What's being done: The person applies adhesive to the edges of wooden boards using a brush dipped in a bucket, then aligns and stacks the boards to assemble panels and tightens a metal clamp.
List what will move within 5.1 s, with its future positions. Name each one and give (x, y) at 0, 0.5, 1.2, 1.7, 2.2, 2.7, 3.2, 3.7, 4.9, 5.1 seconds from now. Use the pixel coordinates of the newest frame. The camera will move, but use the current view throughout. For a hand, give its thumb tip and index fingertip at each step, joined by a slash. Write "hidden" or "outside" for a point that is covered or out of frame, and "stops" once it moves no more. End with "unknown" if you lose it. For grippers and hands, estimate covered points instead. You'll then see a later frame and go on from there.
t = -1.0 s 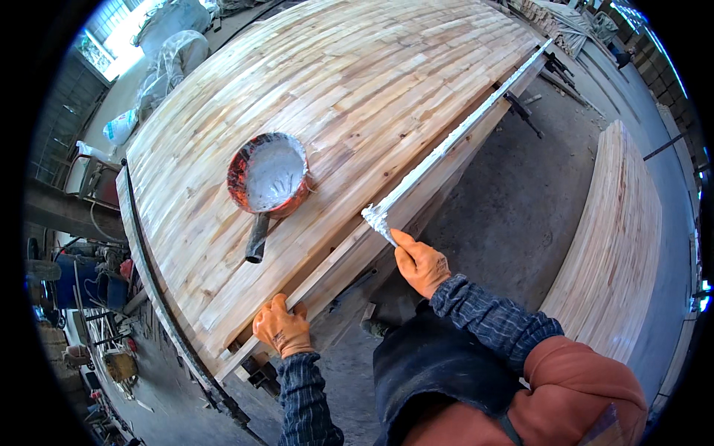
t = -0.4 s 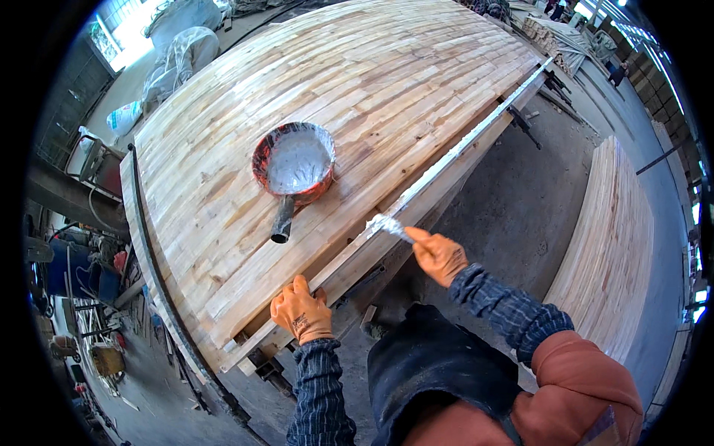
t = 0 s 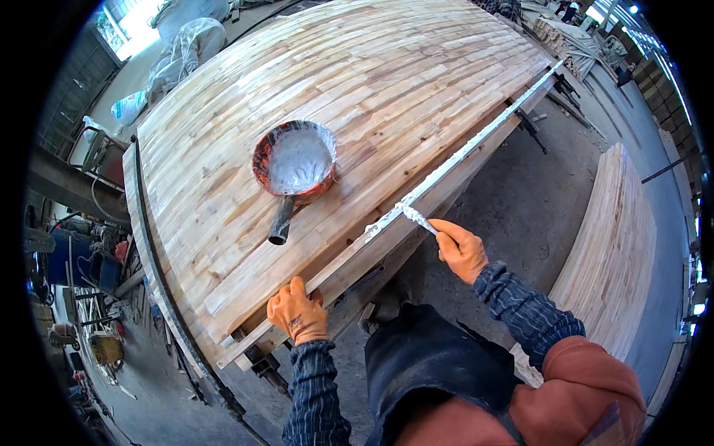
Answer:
glue-covered brush: (417, 217) (421, 211) (427, 198) (433, 211) (418, 202) (396, 236) (387, 207) (392, 223) (414, 210) (417, 207)
long wooden strip with glued edge: (419, 195) (416, 191) (420, 188) (419, 194) (417, 191) (407, 204) (396, 220) (386, 225) (423, 190) (428, 182)
right hand: (442, 233)/(434, 219) (440, 199)/(435, 208) (451, 206)/(442, 197) (453, 204)/(444, 206) (441, 193)/(429, 194) (424, 226)/(412, 245) (406, 186)/(406, 196) (404, 195)/(406, 210) (436, 226)/(432, 212) (439, 219)/(436, 208)

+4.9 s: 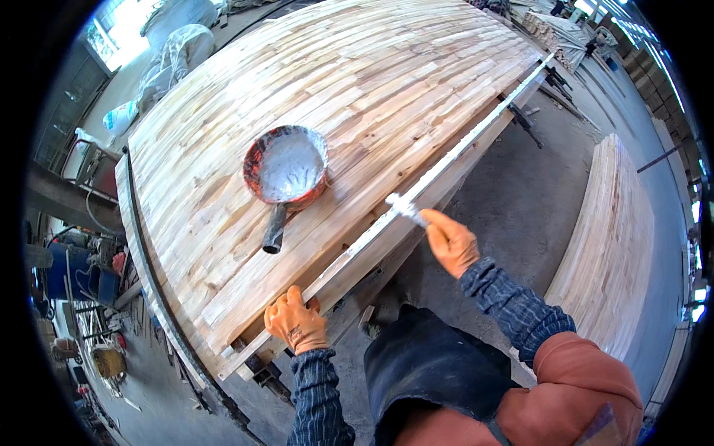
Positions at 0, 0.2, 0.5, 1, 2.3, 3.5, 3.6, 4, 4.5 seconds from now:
glue-covered brush: (409, 212) (413, 209) (399, 217) (444, 172) (413, 208) (399, 225) (386, 225) (294, 189) (234, 276)
red glue pot with black handle: (287, 168) (287, 168) (287, 168) (287, 168) (287, 168) (287, 168) (287, 168) (275, 193) (222, 268)
long wooden strip with glued edge: (417, 193) (419, 188) (420, 189) (428, 181) (399, 213) (377, 232) stops
left hand: (313, 303)/(299, 296) (311, 303)/(298, 298) (311, 306)/(296, 296) (310, 309)/(297, 297) (317, 309)/(301, 292) (283, 279)/(260, 259) (274, 233)/(270, 224) (285, 267)/(288, 262) (256, 353)/(260, 343)
right hand: (432, 228)/(428, 213) (435, 220)/(431, 209) (424, 233)/(421, 217) (466, 176)/(462, 174) (436, 216)/(431, 208) (423, 242)/(415, 244) (410, 240)/(404, 238) (324, 198)/(320, 181) (263, 290)/(243, 274)

